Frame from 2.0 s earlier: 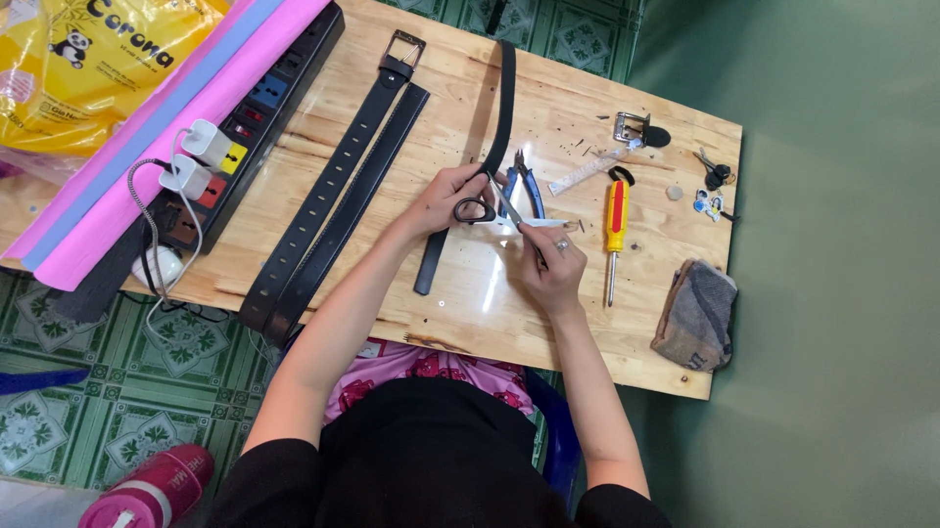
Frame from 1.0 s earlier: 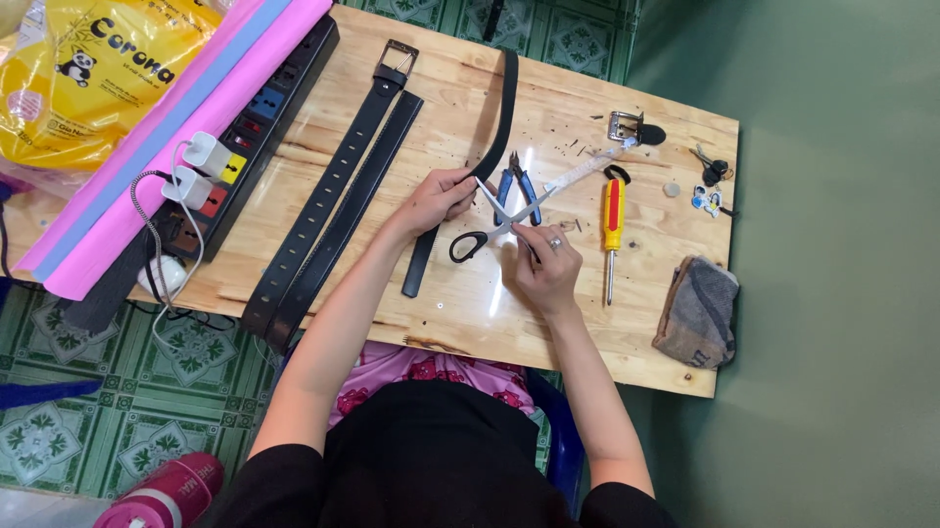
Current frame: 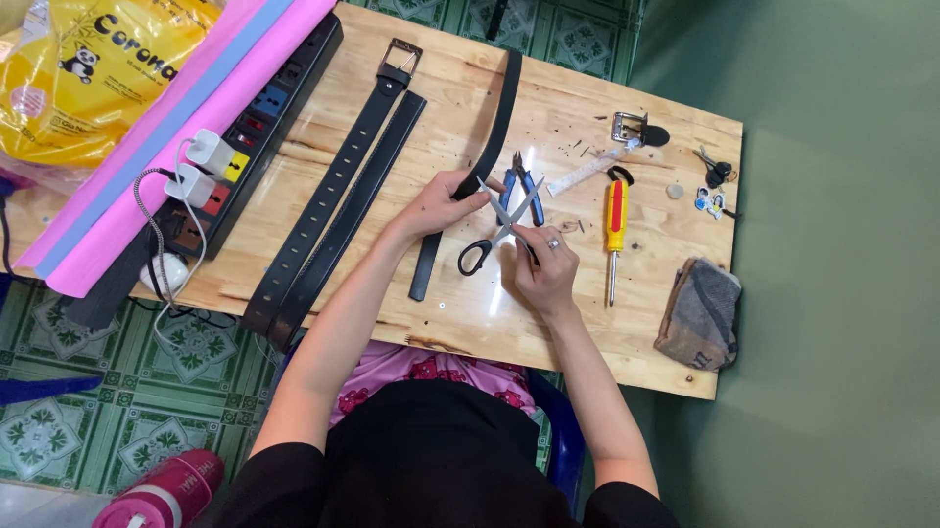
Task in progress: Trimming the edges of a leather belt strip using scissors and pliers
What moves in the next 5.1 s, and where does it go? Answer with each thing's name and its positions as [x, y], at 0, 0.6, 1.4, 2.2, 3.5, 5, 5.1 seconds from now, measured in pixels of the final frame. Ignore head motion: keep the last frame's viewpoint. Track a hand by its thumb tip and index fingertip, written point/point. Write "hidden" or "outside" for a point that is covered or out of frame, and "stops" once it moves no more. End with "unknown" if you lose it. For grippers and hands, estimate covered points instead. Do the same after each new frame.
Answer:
left hand: [505, 186]/[488, 200] [508, 187]/[485, 203] [494, 176]/[492, 196] [479, 171]/[477, 163] [480, 182]/[477, 176] [478, 179]/[483, 172] [481, 180]/[485, 170]

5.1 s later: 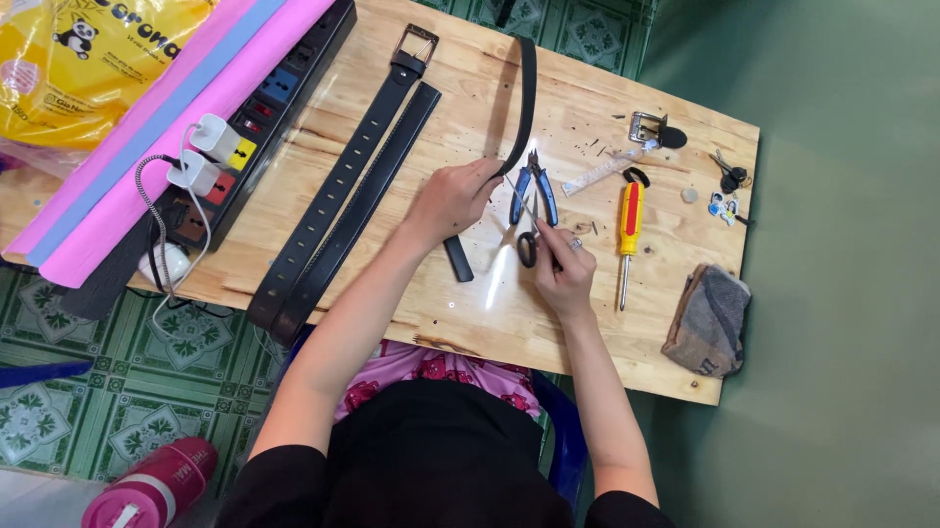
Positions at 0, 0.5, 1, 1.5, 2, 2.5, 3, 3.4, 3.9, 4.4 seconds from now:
black leather strip without buckle: [517, 153] [512, 151] [488, 136] [473, 134] [473, 136] [477, 135] [495, 141] [550, 177] [501, 172] [502, 174]
large black-handled scissors: [535, 224] [520, 215] [521, 177] [509, 182] [510, 183] [511, 186] [524, 194] [573, 238] [536, 219] [541, 216]
left hand: [501, 178]/[506, 169] [494, 176]/[500, 165] [478, 162]/[484, 145] [469, 159]/[472, 156] [468, 157]/[468, 163] [471, 158]/[474, 161] [484, 171]/[490, 169] [527, 226]/[538, 204] [497, 209]/[499, 196] [492, 210]/[504, 189]
right hand: [543, 238]/[534, 224] [531, 238]/[524, 219] [528, 193]/[519, 176] [519, 197]/[507, 181] [526, 199]/[504, 181] [524, 202]/[505, 183] [541, 206]/[522, 192] [592, 252]/[575, 235] [544, 231]/[532, 211] [551, 223]/[538, 206]

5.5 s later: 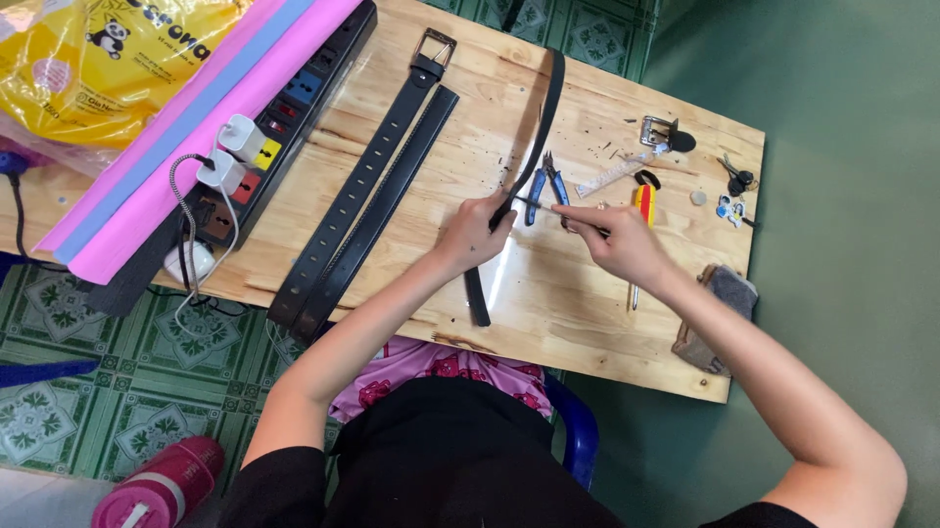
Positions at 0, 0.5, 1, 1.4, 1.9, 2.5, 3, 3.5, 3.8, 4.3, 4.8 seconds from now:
black leather strip without buckle: [521, 179] [528, 175] [524, 178] [543, 179] [546, 180] [554, 183] [523, 177] [503, 136] [505, 133] [501, 136] [497, 135]
large black-handled scissors: [557, 211] [557, 218] [555, 219] [569, 224] [573, 233] [580, 230] [571, 232] [562, 223] [559, 223] [558, 220] [560, 215]
left hand: [514, 213]/[518, 195] [522, 215]/[529, 195] [514, 214]/[518, 191] [523, 229]/[534, 205] [527, 225]/[544, 194] [530, 229]/[544, 206] [513, 204]/[520, 191] [501, 152]/[505, 153] [504, 144]/[504, 163] [502, 153]/[495, 176] [500, 164]/[490, 174]
right hand: [569, 226]/[551, 210] [598, 217]/[568, 212] [564, 234]/[550, 214] [608, 219]/[574, 221] [589, 244]/[570, 233] [610, 230]/[582, 227] [604, 239]/[576, 233] [572, 233]/[563, 222] [567, 236]/[553, 226] [569, 233]/[554, 222] [568, 229]/[558, 220]

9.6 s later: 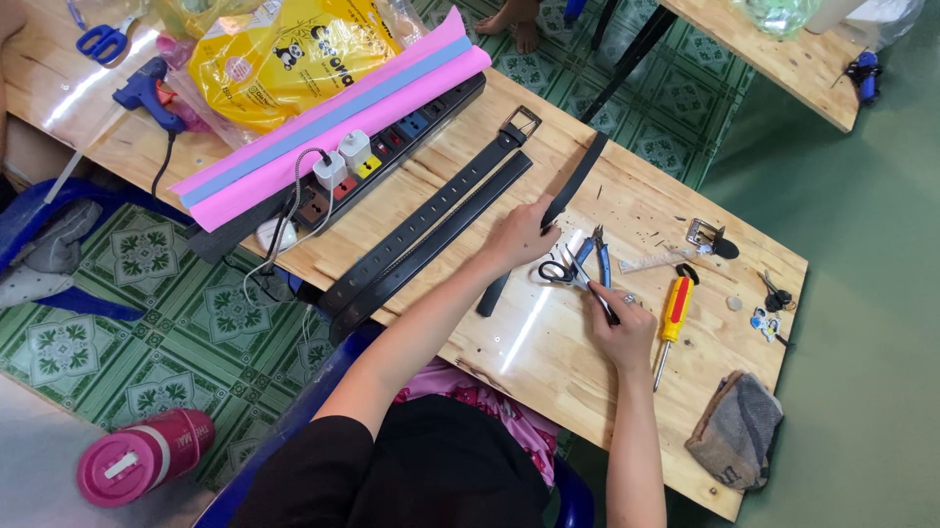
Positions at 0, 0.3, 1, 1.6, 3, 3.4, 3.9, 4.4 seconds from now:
black leather strip without buckle: [561, 201] [560, 200] [555, 198] [561, 182] [572, 194] [579, 196] [583, 196] [586, 200]
large black-handled scissors: [587, 285] [588, 284] [609, 274] [628, 270] [620, 265] [635, 248] [619, 247] [609, 248]
left hand: [552, 232]/[550, 218] [557, 231]/[553, 212] [563, 212]/[555, 212] [558, 194]/[559, 179] [581, 208]/[579, 183] [581, 206]/[582, 203] [580, 205]/[589, 203] [577, 205]/[591, 203]
right hand: [592, 297]/[588, 285] [592, 299]/[590, 285] [611, 290]/[611, 280] [627, 282]/[630, 271] [622, 279]/[632, 268] [634, 261]/[632, 250] [623, 262]/[619, 251] [608, 263]/[609, 248]

